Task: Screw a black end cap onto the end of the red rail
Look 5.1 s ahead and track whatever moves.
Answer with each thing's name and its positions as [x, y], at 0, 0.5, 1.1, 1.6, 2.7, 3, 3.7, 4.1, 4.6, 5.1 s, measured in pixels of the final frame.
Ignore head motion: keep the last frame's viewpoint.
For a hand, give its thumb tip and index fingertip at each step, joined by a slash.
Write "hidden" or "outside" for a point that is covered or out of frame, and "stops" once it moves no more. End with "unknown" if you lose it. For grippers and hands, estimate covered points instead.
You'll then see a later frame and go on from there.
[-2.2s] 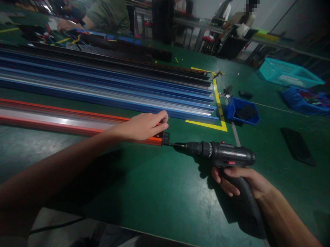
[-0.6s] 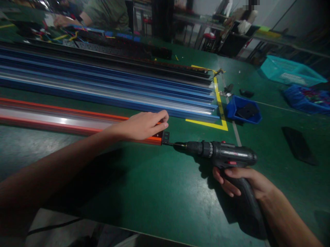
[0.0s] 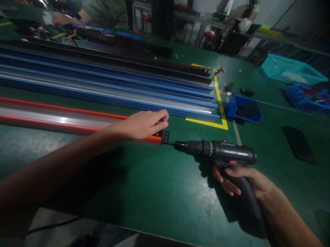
left hand: [168, 125]/[162, 125] [168, 125]/[163, 127] [168, 124]/[163, 127] [168, 125]/[163, 127] [155, 144]/[162, 136] [154, 143]/[160, 137] [154, 143]/[161, 136] [154, 143]/[161, 136] [154, 143]/[163, 135] [167, 137]/[164, 134]

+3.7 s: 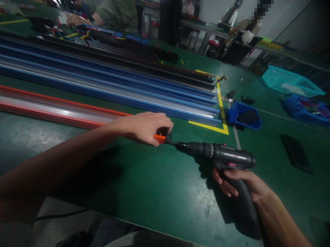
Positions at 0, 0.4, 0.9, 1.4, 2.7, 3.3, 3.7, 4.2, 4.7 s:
left hand: [158, 143]/[165, 136] [158, 143]/[165, 136] [158, 143]/[166, 135] [170, 137]/[168, 135] [166, 140]/[177, 132] [169, 129]/[167, 135] stops

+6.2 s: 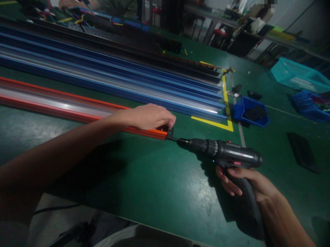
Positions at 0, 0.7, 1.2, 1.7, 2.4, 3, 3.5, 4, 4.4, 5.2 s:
left hand: [169, 124]/[166, 130] [169, 124]/[166, 130] [168, 124]/[166, 130] [169, 124]/[166, 130] [168, 124]/[166, 130] [170, 123]/[166, 130] [169, 123]/[167, 129] [169, 122]/[167, 129] [171, 121]/[176, 122] [170, 122]/[168, 125]

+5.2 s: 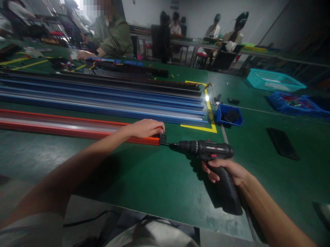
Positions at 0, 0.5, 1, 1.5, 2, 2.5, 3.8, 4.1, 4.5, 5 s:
black cordless drill: [210, 151] [210, 151] [212, 150] [242, 139] [243, 142] [232, 146] [214, 151] stops
left hand: [162, 132]/[162, 134] [164, 130]/[164, 131] [162, 124]/[164, 126] [180, 135]/[177, 133] [194, 142]/[194, 146] [183, 153]/[192, 149] [165, 148]/[171, 149] unknown
right hand: [208, 163]/[206, 167] [209, 163]/[203, 167] [212, 162]/[204, 162] [240, 150]/[231, 142] [240, 156]/[228, 146] [230, 162]/[217, 152] [214, 166]/[199, 161] stops

